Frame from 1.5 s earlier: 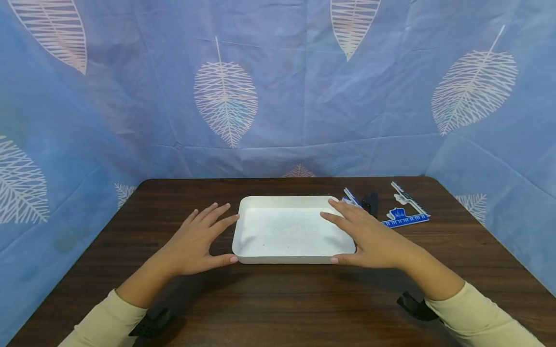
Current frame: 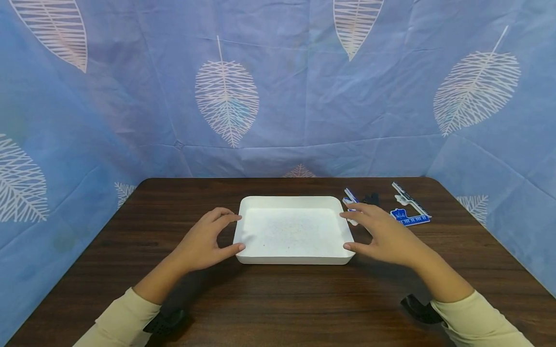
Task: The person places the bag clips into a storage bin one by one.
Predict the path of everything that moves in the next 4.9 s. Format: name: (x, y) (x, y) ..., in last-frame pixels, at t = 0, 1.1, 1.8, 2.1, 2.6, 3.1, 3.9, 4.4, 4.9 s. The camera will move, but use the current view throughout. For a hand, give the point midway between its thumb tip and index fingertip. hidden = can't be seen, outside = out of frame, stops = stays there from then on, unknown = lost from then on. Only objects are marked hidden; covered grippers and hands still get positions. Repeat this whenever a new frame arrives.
left hand: (249, 233) (248, 224) stops
right hand: (349, 231) (370, 223) (384, 220) (391, 220) (396, 220) (395, 219) (400, 227) (405, 234) (412, 228)

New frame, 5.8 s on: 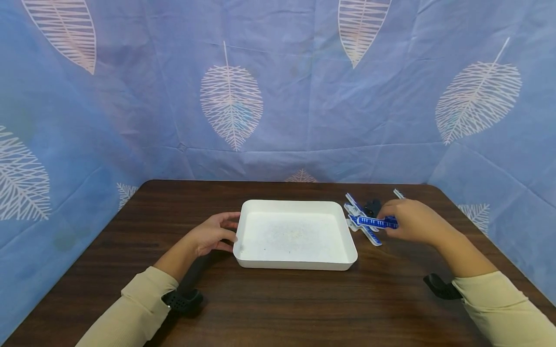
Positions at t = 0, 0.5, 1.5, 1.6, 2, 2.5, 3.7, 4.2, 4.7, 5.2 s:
blue piano-key bag clip: (390, 224) (376, 222) (344, 219) (341, 217) (329, 216) (316, 216) (301, 225) stops
right hand: (388, 226) (374, 225) (343, 224) (340, 223) (328, 222) (317, 222) (303, 229) stops

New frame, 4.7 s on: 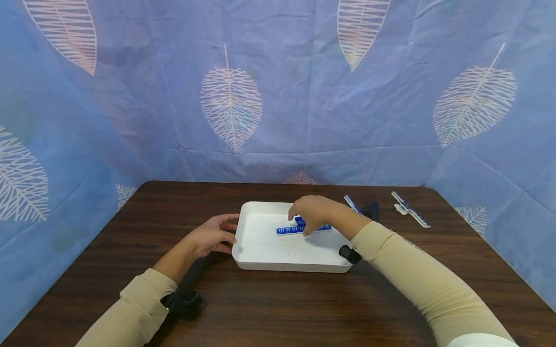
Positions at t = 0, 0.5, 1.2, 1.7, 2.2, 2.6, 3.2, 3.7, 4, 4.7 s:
right hand: (301, 229) (304, 229) (313, 227) (326, 221) (339, 219) (348, 218) (361, 217) (368, 214) (373, 212) (374, 210)

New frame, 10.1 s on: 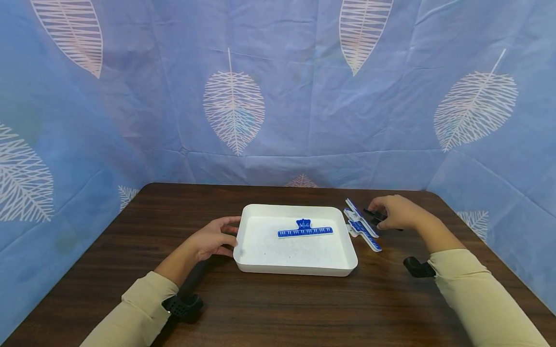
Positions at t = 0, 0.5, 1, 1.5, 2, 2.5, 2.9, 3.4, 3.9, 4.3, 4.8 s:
black bag clip: (380, 217) (371, 216) (358, 221) (346, 226) (333, 229) (314, 233) (301, 236) (289, 242) stops
right hand: (380, 220) (373, 220) (359, 225) (347, 231) (335, 234) (316, 236) (306, 239) (295, 245) (295, 247) (295, 247) (289, 246)

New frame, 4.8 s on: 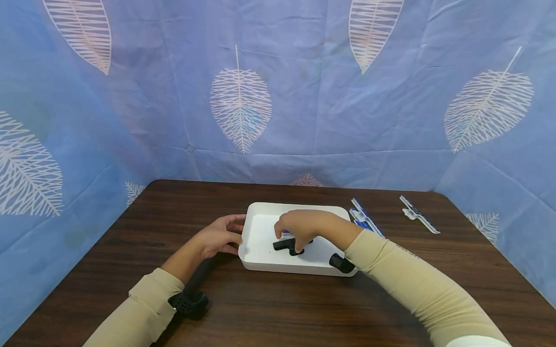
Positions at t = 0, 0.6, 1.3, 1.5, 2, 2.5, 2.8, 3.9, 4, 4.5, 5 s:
right hand: (294, 246) (296, 244) (307, 239) (309, 238) (315, 238) (326, 235) (334, 232) (361, 225) (363, 224) (371, 221) (376, 220)

